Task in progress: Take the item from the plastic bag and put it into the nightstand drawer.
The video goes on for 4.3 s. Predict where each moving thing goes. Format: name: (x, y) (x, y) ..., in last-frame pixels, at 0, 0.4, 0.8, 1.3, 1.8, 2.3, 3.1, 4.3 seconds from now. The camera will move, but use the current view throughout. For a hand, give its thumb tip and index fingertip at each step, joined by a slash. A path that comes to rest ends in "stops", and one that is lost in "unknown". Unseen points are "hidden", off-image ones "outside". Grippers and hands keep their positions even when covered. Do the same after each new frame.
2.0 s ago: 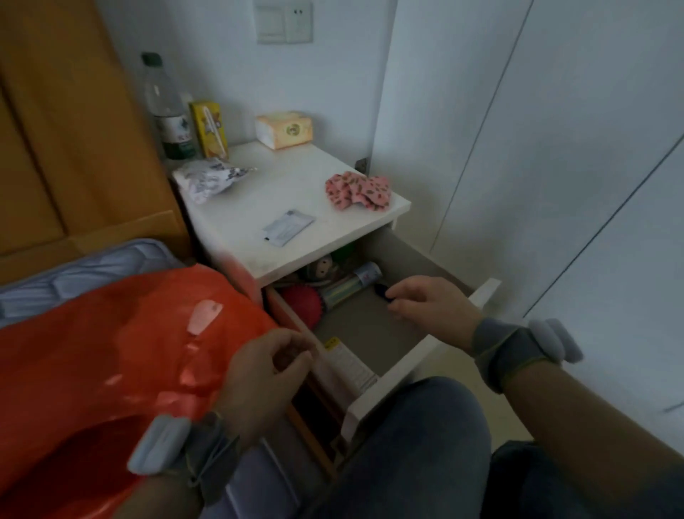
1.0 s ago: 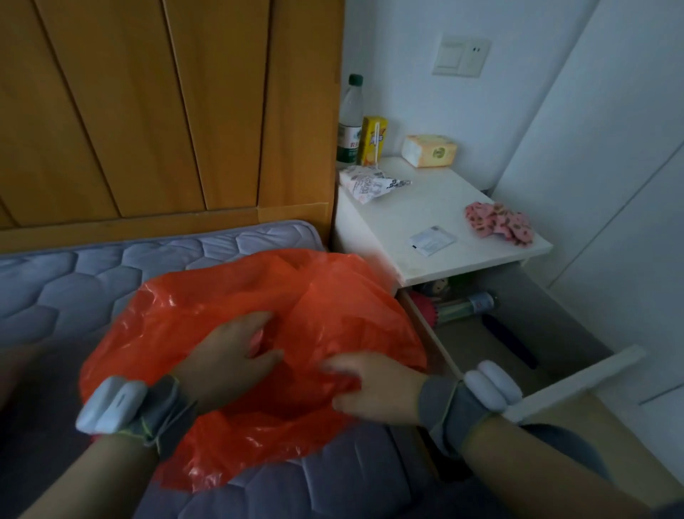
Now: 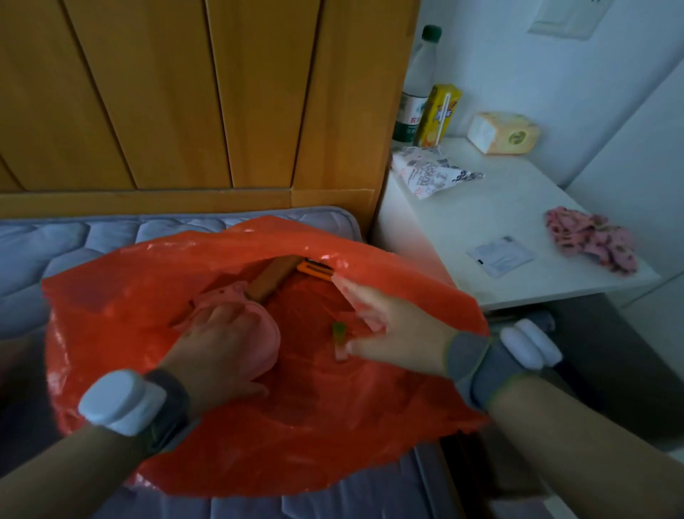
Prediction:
red plastic bag: (267, 358) (286, 361) (279, 376) (248, 321) stops
pink pencil case: (244, 330) (268, 333) (279, 316) (294, 323) (349, 308) outside (626, 372) (577, 393)
cream floral sticky note pack: (358, 300) (358, 298) (364, 301) (376, 295) (423, 313) outside outside outside
left hand: (269, 392)/(260, 312) (274, 357)/(278, 325) (281, 354)/(268, 332) (294, 360)/(285, 330) (335, 360)/(297, 316) (636, 434)/(531, 339) (590, 338)/(570, 330) (549, 369)/(536, 370)
right hand: (345, 345)/(339, 276) (374, 311)/(388, 250) (361, 316)/(369, 288) (379, 295)/(387, 301) (459, 303)/(459, 320) outside outside outside

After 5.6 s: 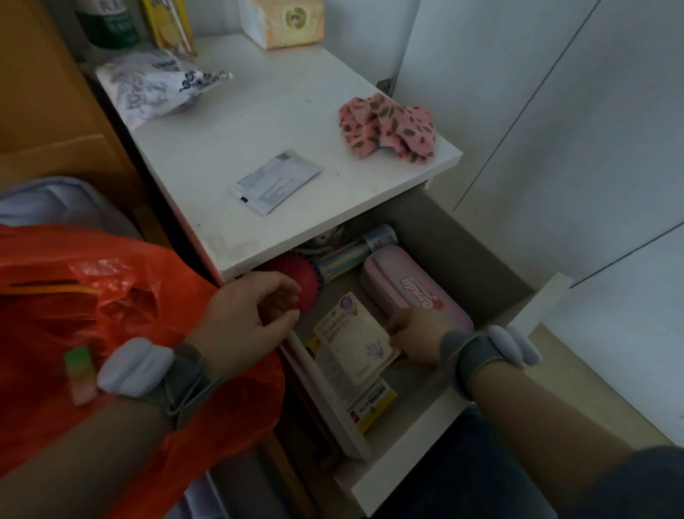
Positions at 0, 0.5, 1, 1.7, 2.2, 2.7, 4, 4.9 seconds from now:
cream floral sticky note pack: (355, 338) (347, 371) (344, 369) (341, 374) stops
yellow utility knife and pens: (48, 289) (48, 289) (48, 289) (48, 289) (48, 289) (48, 289) (49, 274) (51, 295)
left hand: (299, 311)/(303, 293) (300, 308)/(303, 288) (298, 308)/(304, 289) (285, 310)/(296, 291) (21, 448)/(49, 414) outside outside (3, 448)/outside
right hand: (392, 338)/(382, 335) (374, 366)/(377, 360) (376, 365)/(378, 359) (356, 336)/(349, 314) (340, 358)/(322, 338) (125, 465)/(66, 471) (83, 303)/(70, 233) (69, 319)/(110, 291)

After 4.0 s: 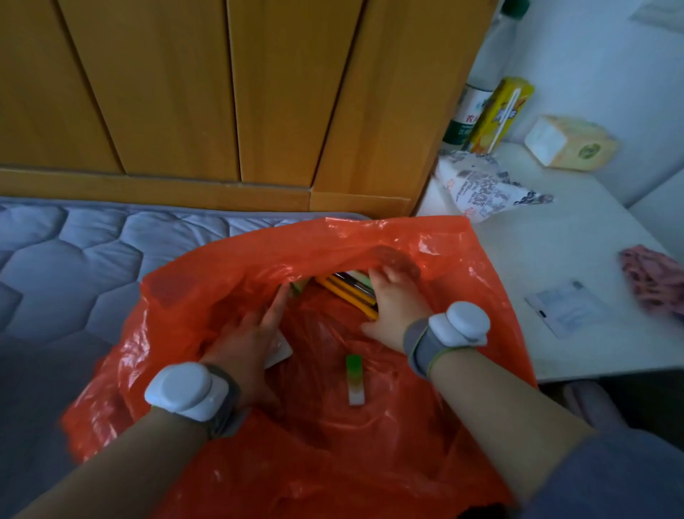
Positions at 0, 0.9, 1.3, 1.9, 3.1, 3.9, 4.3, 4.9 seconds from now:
pale grey-white sticky note pack: (276, 349) (276, 349) (284, 360) hidden (295, 355) outside outside outside
yellow utility knife and pens: (348, 292) (361, 316) (398, 346) (456, 374) (476, 386) outside outside outside
left hand: (287, 404)/(281, 276) (284, 413)/(297, 297) (285, 412)/(299, 293) (331, 381)/(305, 349) (290, 353)/(286, 315) (509, 483)/(540, 432) outside (662, 455)/outside
right hand: (358, 325)/(367, 266) (368, 343)/(387, 328) (394, 390)/(411, 391) (444, 425)/(458, 419) (460, 433)/(473, 432) outside outside outside

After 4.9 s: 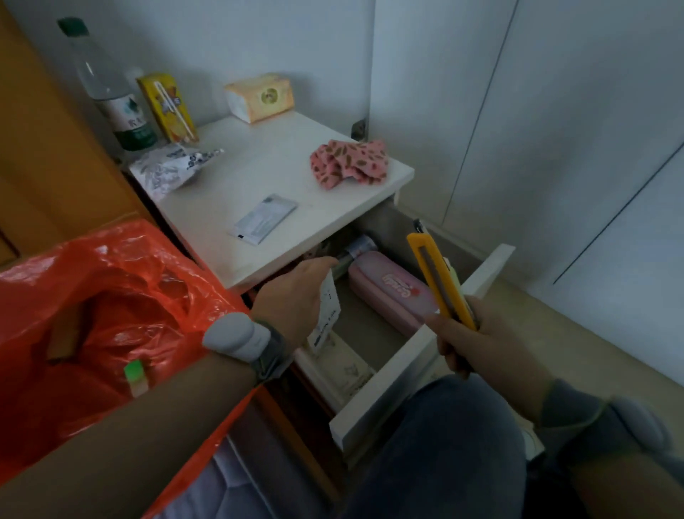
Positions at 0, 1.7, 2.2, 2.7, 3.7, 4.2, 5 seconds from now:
pale grey-white sticky note pack: (325, 311) (343, 346) (340, 352) (337, 358) (337, 358) (337, 358) hidden
yellow utility knife and pens: (442, 278) (430, 263) (426, 264) (380, 255) (355, 315) (348, 332) (348, 332)
left hand: (317, 277)/(335, 246) (331, 313)/(333, 312) unknown
right hand: (425, 314)/(434, 325) (421, 290)/(432, 295) (420, 292)/(431, 296) (382, 281)/(398, 281) (369, 329)/(381, 317) (362, 305)/(371, 302) (303, 343)/(287, 348)

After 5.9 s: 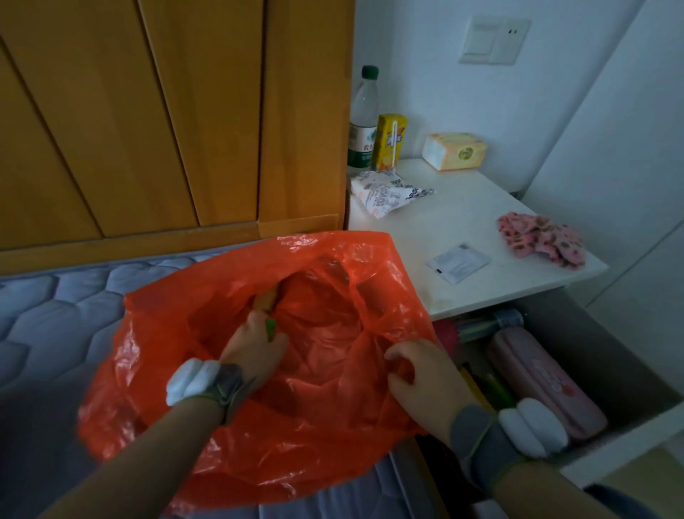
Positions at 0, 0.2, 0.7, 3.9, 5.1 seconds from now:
red plastic bag: (267, 364) (266, 372) (250, 355) (296, 431) (261, 421)
blue sticky note pack: hidden hidden hidden (259, 445) (294, 346)
green gradient stick eraser: (270, 327) (241, 292) hidden (41, 415) (167, 403)
left hand: (282, 334)/(268, 321) (252, 300)/(238, 291) (189, 279)/(195, 268) (132, 371)/(104, 357) (176, 433)/(149, 401)
right hand: (391, 375)/(381, 358) (372, 387)/(370, 355) (317, 404)/(317, 337) (282, 443)/(299, 442) (330, 330)/(319, 330)

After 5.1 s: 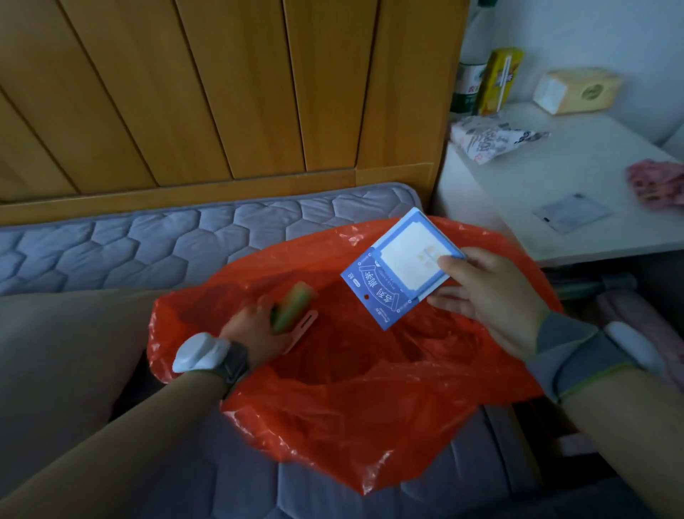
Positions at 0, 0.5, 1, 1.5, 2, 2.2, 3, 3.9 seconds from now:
red plastic bag: (347, 348) (340, 348) (320, 336) (326, 314) (347, 309) (305, 256) (309, 242) (406, 253)
blue sticky note pack: (403, 268) (405, 273) (433, 276) (413, 271) (432, 205) (416, 200) (581, 234) outside
green gradient stick eraser: (291, 308) (294, 316) (285, 292) (276, 251) (280, 246) (245, 197) (375, 230) (563, 305)
brown wooden comb and slim white cutter: (299, 332) (304, 328) (297, 295) (288, 258) (309, 266) (319, 269) (378, 291) (581, 350)
left hand: (297, 332)/(274, 308) (306, 337)/(286, 293) (283, 316)/(273, 279) (294, 259)/(273, 245) (277, 270)/(275, 241) (250, 207)/(240, 172) (409, 275)/(393, 241) (608, 348)/(568, 315)
right hand: (438, 256)/(427, 254) (441, 258)/(431, 259) (470, 261)/(457, 259) (449, 256)/(437, 257) (470, 203)/(462, 203) (455, 190)/(450, 190) (651, 227)/(630, 225) outside

